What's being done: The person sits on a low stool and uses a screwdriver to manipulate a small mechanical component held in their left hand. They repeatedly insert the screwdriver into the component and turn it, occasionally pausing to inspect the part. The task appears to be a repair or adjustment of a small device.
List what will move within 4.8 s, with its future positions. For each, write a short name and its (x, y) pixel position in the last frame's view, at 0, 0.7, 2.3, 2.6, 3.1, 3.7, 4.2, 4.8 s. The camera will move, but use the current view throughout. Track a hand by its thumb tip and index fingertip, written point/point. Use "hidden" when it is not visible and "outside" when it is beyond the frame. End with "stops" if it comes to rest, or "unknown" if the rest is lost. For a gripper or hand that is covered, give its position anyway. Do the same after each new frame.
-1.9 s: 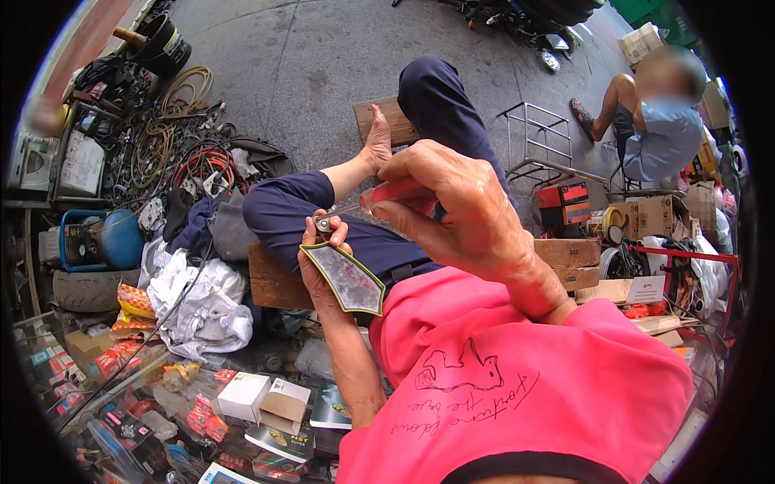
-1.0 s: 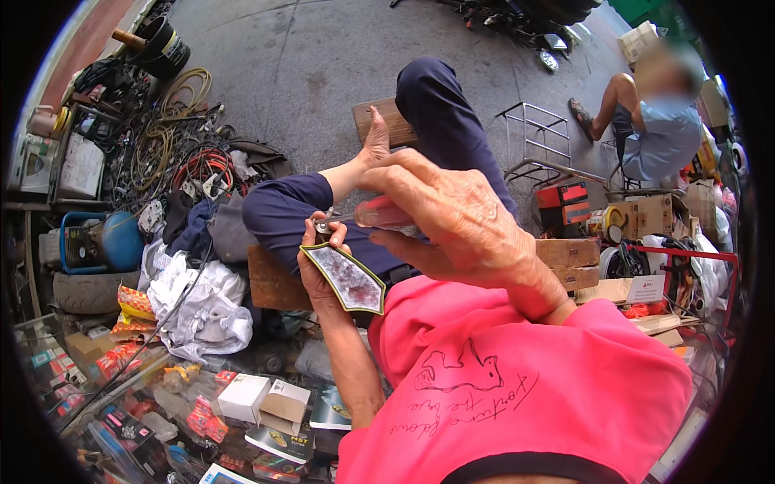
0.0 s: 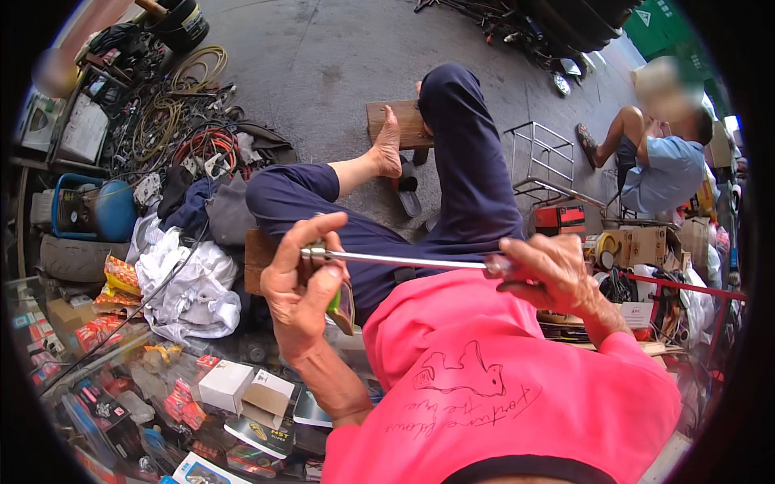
small green-rimmed mirror with metal mount: (340, 302) (354, 324) (378, 312) (348, 363) (359, 375) (402, 330) (366, 294) (362, 299)
long red-handled screwdriver: (442, 264) (452, 290) (501, 280) (523, 322) (525, 279) (564, 245) (515, 182) (449, 170)
left hand: (335, 267)/(331, 216) (350, 289)/(360, 247) (345, 285)/(339, 275) (324, 334)/(325, 310) (288, 383)/(262, 365) (355, 269)/(342, 235) (299, 216)/(331, 213) (302, 228)/(330, 229)
right hand: (504, 289)/(505, 239) (503, 314)/(489, 300) (554, 283)/(568, 255) (565, 284)/(590, 253) (567, 233)/(612, 201) (608, 269)/(645, 214) (520, 126)/(539, 62) (447, 188)/(465, 136)

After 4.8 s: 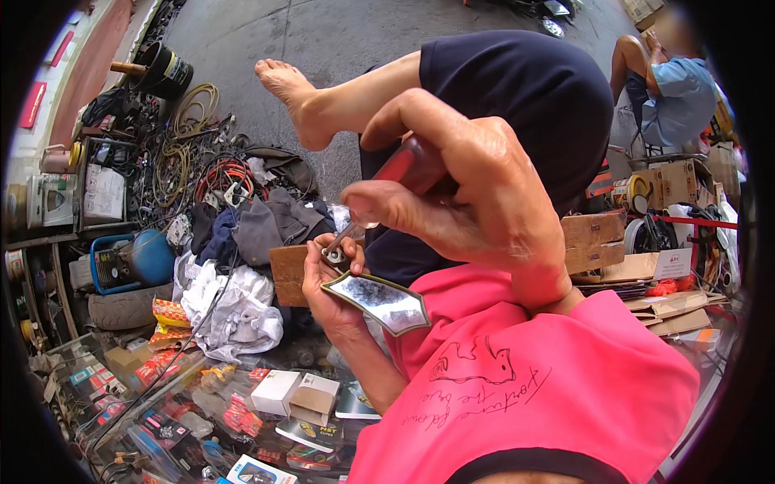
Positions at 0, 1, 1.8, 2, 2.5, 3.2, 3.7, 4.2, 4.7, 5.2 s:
small green-rimmed mirror with metal mount: (373, 299) (394, 289) (385, 302) (385, 302) (384, 299) (386, 299) (385, 299) (391, 295) stops
long red-handled screwdriver: (378, 181) (466, 163) (450, 203) (445, 198) (444, 194) (459, 179) (445, 201) (446, 195) (445, 186) (448, 195)
left hand: (306, 244)/(330, 240) (330, 235)/(348, 229) (304, 237)/(346, 238) (301, 239)/(345, 239) (303, 238)/(344, 238) (308, 235)/(347, 235) (308, 235)/(347, 234) stops
right hand: (384, 197)/(382, 143) (454, 174)/(475, 126) (439, 183)/(466, 130) (446, 213)/(455, 147) (437, 208)/(451, 143) (435, 196)/(448, 130) (449, 213)/(439, 131) (452, 209)/(437, 119) (445, 202)/(442, 111) (446, 211)/(434, 117)

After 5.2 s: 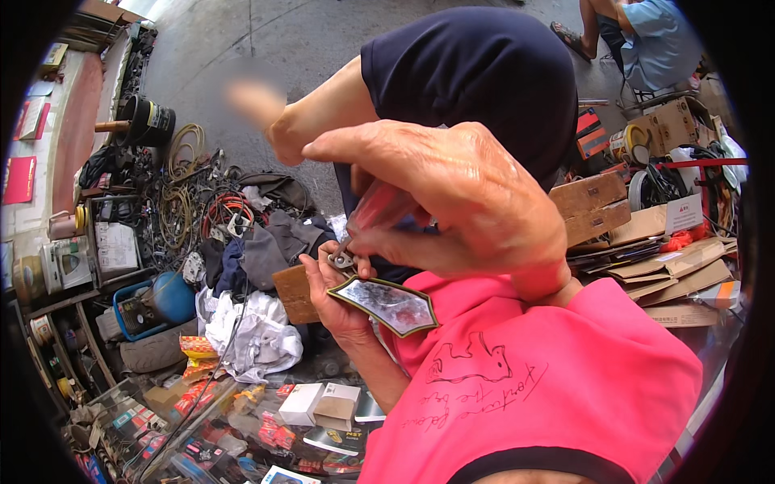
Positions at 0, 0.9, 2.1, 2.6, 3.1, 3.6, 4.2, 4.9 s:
small green-rimmed mirror with metal mount: (381, 302) (380, 298) (354, 324) (355, 313) (358, 317) (363, 319) (359, 314) (364, 309)
long red-handled screwdriver: (367, 218) (362, 205) hidden (370, 242) (342, 253) (343, 250) (345, 248) (356, 242)
left hand: (297, 257)/(333, 248) (340, 269)/(332, 230) (311, 271)/(307, 251) (301, 277)/(298, 252) (293, 275)/(301, 249) stops
right hand: (379, 229)/(325, 150) (373, 214)/(328, 153) (361, 278)/(327, 248) (371, 264)/(363, 171) (345, 272)/(322, 209) (343, 289)/(323, 275) (352, 256)/(338, 221) (360, 256)/(359, 219)

